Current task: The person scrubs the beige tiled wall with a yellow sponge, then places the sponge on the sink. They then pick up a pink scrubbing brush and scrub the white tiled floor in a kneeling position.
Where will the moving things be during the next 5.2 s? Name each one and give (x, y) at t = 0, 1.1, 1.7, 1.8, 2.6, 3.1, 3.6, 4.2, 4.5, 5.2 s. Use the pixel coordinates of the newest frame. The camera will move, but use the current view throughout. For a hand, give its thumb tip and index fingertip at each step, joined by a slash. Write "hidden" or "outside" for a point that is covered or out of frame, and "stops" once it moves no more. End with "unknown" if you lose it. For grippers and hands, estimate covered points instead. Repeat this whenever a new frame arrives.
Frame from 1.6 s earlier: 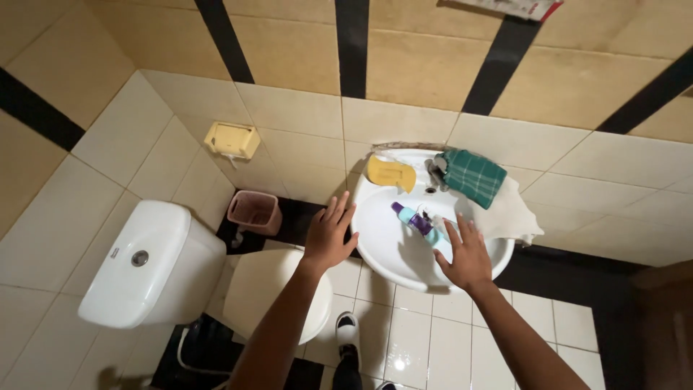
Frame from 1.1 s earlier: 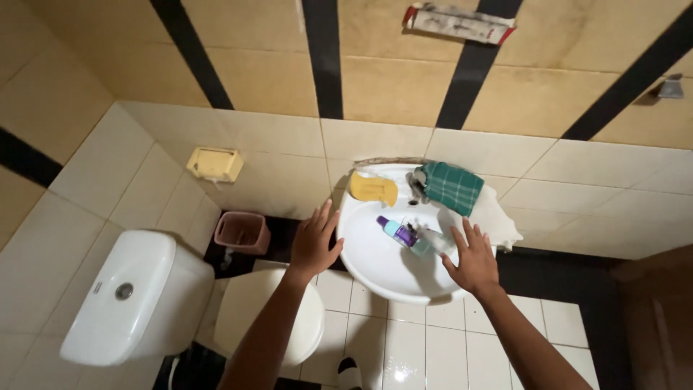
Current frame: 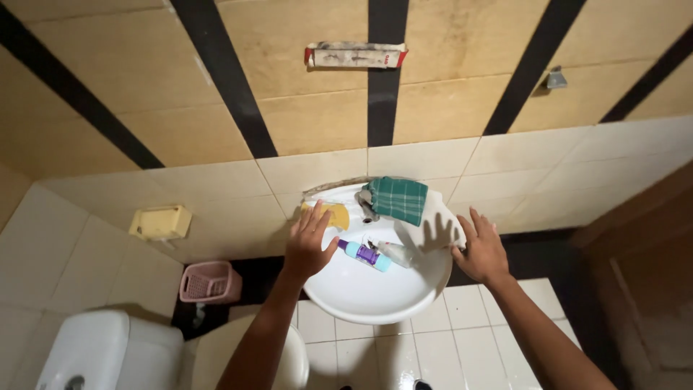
left hand: (336, 240)/(329, 213) (361, 271)/(339, 247) (327, 389)/(291, 373) outside outside outside outside unknown
right hand: (452, 247)/(461, 213) (458, 216)/(450, 183) (396, 273)/(378, 244) (379, 289)/(358, 262) outside outside outside unknown

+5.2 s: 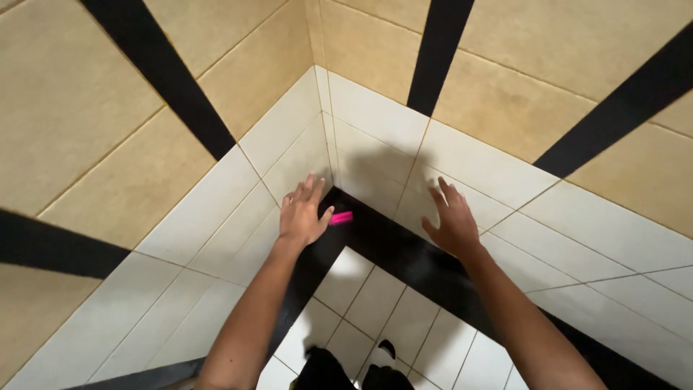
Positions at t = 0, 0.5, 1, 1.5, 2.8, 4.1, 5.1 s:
pink scrubbing brush: (340, 218) (340, 218) (340, 218) (340, 218) (377, 253) (386, 354) (412, 330)
left hand: (330, 209)/(319, 178) (325, 196)/(319, 168) (317, 212)/(313, 187) (346, 213)/(339, 190) (366, 266)/(375, 239) (365, 367)/(392, 350) (395, 333)/(422, 324)
right hand: (423, 221)/(430, 188) (409, 210)/(418, 178) (379, 223)/(386, 196) (371, 206)/(376, 182) (389, 254)/(390, 250) (385, 362)/(394, 354) (409, 333)/(416, 328)

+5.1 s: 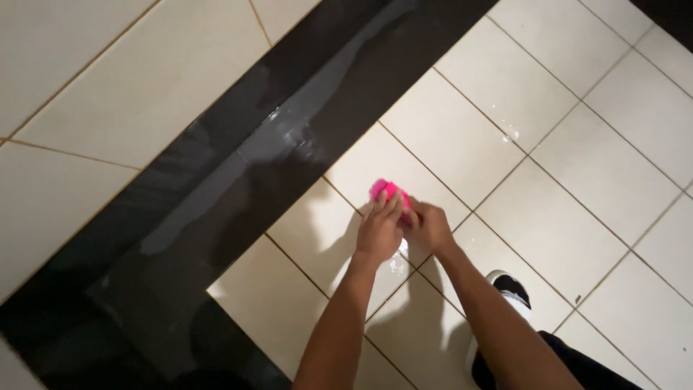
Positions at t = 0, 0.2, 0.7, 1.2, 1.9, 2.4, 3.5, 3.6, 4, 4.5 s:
pink scrubbing brush: (394, 202) (400, 225) (401, 191) (410, 226) (417, 186) (414, 246) (431, 252) (431, 240) (430, 225) (423, 245)
left hand: (397, 229)/(401, 195) (403, 255)/(409, 226) (404, 217)/(410, 185) (414, 246)/(417, 226) (415, 209)/(425, 179) (413, 270)/(418, 242) (426, 276)/(435, 249) (429, 262)/(436, 236) (426, 243)/(436, 216) (418, 269)/(427, 242)
right hand: (404, 215)/(401, 203) (411, 238)/(409, 227) (413, 199)/(410, 195) (419, 238)/(417, 222) (425, 193)/(425, 178) (419, 255)/(421, 237) (435, 264)/(436, 247) (437, 251)/(439, 237) (436, 231)/(436, 218) (428, 256)/(427, 238)

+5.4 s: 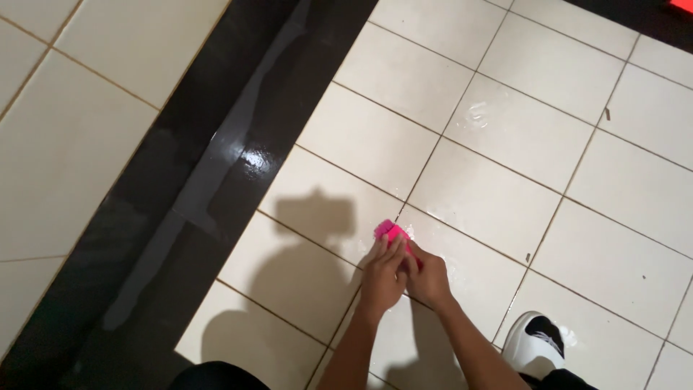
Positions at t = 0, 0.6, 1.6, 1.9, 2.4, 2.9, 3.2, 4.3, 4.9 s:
pink scrubbing brush: (397, 243) (408, 228) (412, 233) (418, 220) (430, 231) (447, 198) (449, 221) (475, 223) (473, 241)
left hand: (400, 266)/(404, 238) (408, 250)/(416, 222) (410, 261)/(417, 231) (416, 244)/(426, 214) (427, 258)/(440, 226) (441, 222)/(458, 192) (442, 249)/(457, 220) (463, 249)/(485, 222) (464, 265)/(482, 243)
right hand: (407, 254)/(405, 236) (416, 237)/(418, 222) (419, 246)/(421, 229) (425, 232)/(430, 217) (437, 243)/(442, 228) (454, 207)/(460, 196) (455, 232)/(460, 218) (478, 236)/(485, 224) (477, 255)/(483, 242)

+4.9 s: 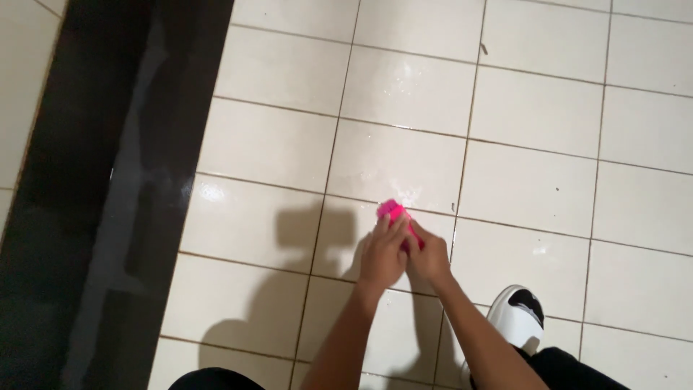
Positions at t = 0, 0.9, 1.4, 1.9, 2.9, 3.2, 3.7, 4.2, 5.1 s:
pink scrubbing brush: (400, 223) (407, 205) (402, 177) (414, 218) (405, 212) (371, 198) (299, 199) (285, 207) (326, 268)
left hand: (401, 249)/(407, 222) (407, 234)/(414, 202) (401, 200)/(411, 174) (413, 244)/(423, 213) (404, 240)/(412, 205) (376, 225)/(377, 192) (313, 220)/(300, 187) (303, 228)/(286, 198) (351, 285)/(326, 259)
right hand: (408, 234)/(411, 218) (414, 214)/(415, 198) (411, 187)/(414, 173) (422, 229)/(425, 215) (415, 221)/(416, 205) (380, 205)/(379, 188) (307, 203)/(302, 187) (293, 209)/(286, 196) (338, 266)/(327, 253)

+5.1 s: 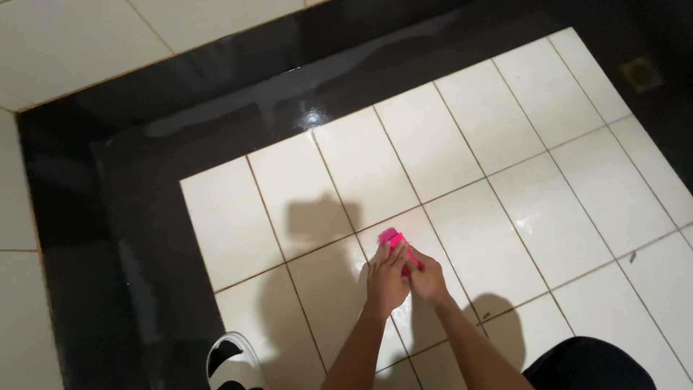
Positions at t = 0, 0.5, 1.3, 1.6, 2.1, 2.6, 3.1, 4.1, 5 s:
pink scrubbing brush: (398, 250) (399, 256) (395, 295) (395, 290) (388, 259) (389, 252) (407, 292) (416, 286) (421, 278)
left hand: (404, 278)/(407, 244) (403, 282)/(406, 252) (400, 323)/(401, 292) (401, 314)/(403, 286) (393, 281)/(395, 259) (393, 272)/(394, 246) (409, 314)/(413, 286) (422, 307)/(425, 282) (424, 296)/(429, 275)
right hand: (408, 258)/(407, 241) (406, 263)/(406, 248) (402, 303)/(399, 287) (405, 295)/(400, 305) (398, 266)/(392, 272) (399, 257)/(395, 264) (417, 297)/(411, 306) (428, 296)/(422, 301) (430, 287)/(423, 294)

